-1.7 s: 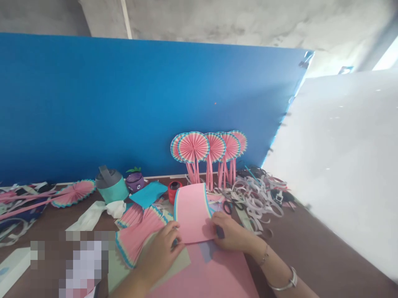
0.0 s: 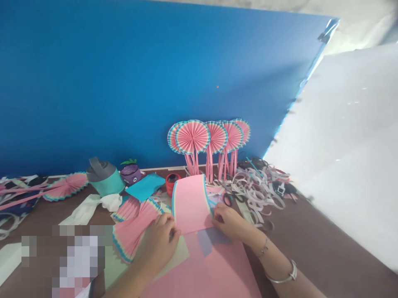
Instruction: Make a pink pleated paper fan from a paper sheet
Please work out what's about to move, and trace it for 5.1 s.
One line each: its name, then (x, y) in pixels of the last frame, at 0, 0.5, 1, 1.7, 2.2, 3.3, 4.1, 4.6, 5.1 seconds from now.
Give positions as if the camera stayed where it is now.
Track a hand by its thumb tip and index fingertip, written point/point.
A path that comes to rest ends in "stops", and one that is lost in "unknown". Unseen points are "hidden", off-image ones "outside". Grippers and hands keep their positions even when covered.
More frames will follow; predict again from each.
left hand: (174, 229)/(174, 238) (174, 237)/(197, 226) (177, 236)/(200, 230) (164, 236)/(180, 240) (177, 233)/(177, 236) (174, 229)/(176, 235) (177, 238)/(198, 231) (178, 237)/(197, 231) (162, 238)/(179, 239)
right hand: (218, 219)/(219, 226) (217, 219)/(216, 224) (203, 222)/(200, 207) (220, 219)/(219, 198) (213, 220)/(216, 228) (213, 221)/(216, 227) (215, 225)/(209, 226) (206, 223)/(213, 219) (218, 222)/(226, 205)

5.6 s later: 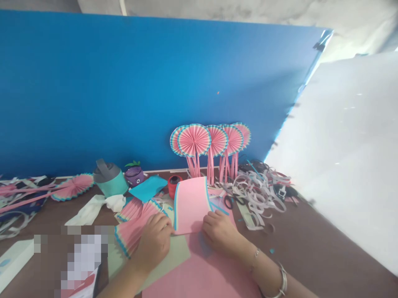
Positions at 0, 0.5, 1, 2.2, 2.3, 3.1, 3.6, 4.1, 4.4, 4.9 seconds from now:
left hand: (165, 229)/(174, 236) (165, 229)/(173, 235) (180, 226)/(182, 239) (179, 235)/(182, 239) (180, 233)/(182, 238) (168, 226)/(171, 232) (168, 226)/(172, 233) (172, 230)/(192, 224) (173, 230)/(184, 232) (158, 232)/(164, 239)
right hand: (205, 229)/(207, 235) (204, 224)/(207, 231) (195, 233)/(191, 232) (210, 231)/(204, 230) (208, 229)/(206, 232) (207, 221)/(214, 228) (207, 221)/(214, 227) (210, 223)/(202, 218) (208, 230)/(200, 231) (211, 224)/(213, 231)

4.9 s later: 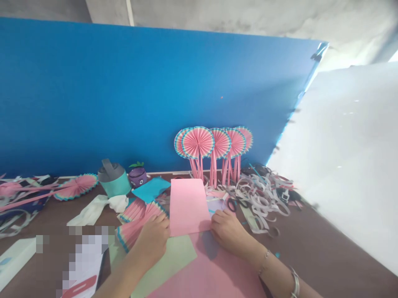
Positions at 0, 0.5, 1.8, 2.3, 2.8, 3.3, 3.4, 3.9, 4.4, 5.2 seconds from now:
pink paper sheet with blue and yellow edges: (189, 206) (195, 204) (186, 212) (191, 215) stops
left hand: (161, 234)/(167, 242) (170, 240)/(184, 237) (169, 236)/(182, 235) (187, 244)/(189, 248) (178, 237)/(182, 242) (175, 238)/(178, 242) (175, 238)/(178, 241) (175, 240)/(178, 244) (174, 240)/(183, 239) (172, 246)/(180, 252)
right hand: (214, 227)/(216, 234) (221, 220)/(218, 223) (224, 245)/(221, 245) (209, 238)/(211, 243) (213, 232)/(216, 238) (215, 232)/(215, 234) (216, 232)/(214, 233) (215, 232)/(214, 232) (215, 233)/(214, 232) (221, 243)/(217, 248)

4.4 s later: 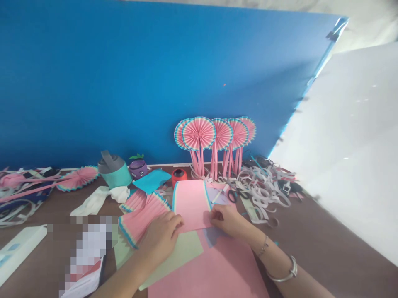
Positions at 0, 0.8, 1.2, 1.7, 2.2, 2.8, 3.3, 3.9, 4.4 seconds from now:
pink paper sheet with blue and yellow edges: (192, 205) (192, 205) (193, 201) (184, 199) (183, 202) (188, 207) (187, 208) (183, 192) (188, 194)
left hand: (175, 229)/(183, 228) (173, 235)/(181, 240) (161, 225)/(169, 232) (181, 221)/(183, 233) (181, 230)/(192, 222) (185, 241)/(180, 224) (166, 216)/(171, 205) (165, 204)/(149, 186) (169, 213)/(151, 190)
right hand: (215, 223)/(214, 222) (221, 232)/(217, 236) (217, 224)/(215, 229) (202, 234)/(196, 236) (204, 230)/(200, 228) (213, 230)/(209, 223) (216, 225)/(205, 214) (216, 218)/(207, 202) (209, 212)/(201, 210)

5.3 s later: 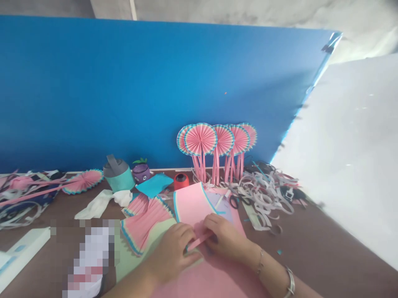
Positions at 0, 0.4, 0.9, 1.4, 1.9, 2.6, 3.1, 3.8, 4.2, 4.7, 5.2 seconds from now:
pink paper sheet with blue and yellow edges: (195, 214) (199, 208) (198, 207) (198, 208) (198, 208) (198, 207) stops
left hand: (197, 249)/(196, 247) (188, 235)/(193, 238) (185, 234)/(193, 239) (180, 243)/(189, 248) (187, 237)/(189, 245) (184, 230)/(184, 241) (185, 229)/(185, 240) (182, 232)/(179, 240) (181, 228)/(179, 239) (182, 229)/(181, 237) (180, 225)/(180, 233)
right hand: (211, 237)/(208, 238) (207, 233)/(204, 235) (208, 233)/(206, 236) (210, 238)/(209, 241) (225, 231)/(223, 234) (223, 227)/(228, 231) (223, 226)/(227, 231) (223, 225)/(227, 232) (223, 224)/(227, 231) (223, 225)/(229, 232) (223, 224)/(226, 231)

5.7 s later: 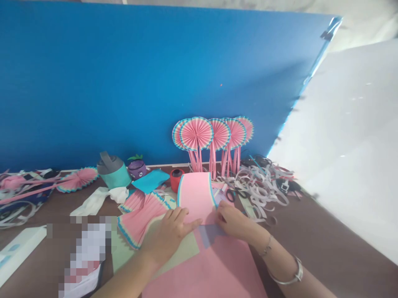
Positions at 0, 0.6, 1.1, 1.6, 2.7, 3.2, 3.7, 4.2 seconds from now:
pink paper sheet with blue and yellow edges: (197, 199) (196, 199) (196, 199) (195, 200) (194, 190) (184, 209) (191, 208) (218, 174)
left hand: (178, 226)/(201, 222) (172, 231)/(179, 234) (170, 237)/(178, 235) (170, 239)/(178, 237) (179, 224)/(183, 222) (170, 228)/(178, 232) (183, 234)/(188, 236) (170, 211)/(161, 190)
right hand: (220, 217)/(220, 222) (220, 218)/(221, 222) (227, 213)/(227, 219) (198, 219)/(199, 200) (208, 219)/(204, 222) (210, 236)/(202, 236) (200, 240)/(202, 239) (240, 201)/(238, 197)

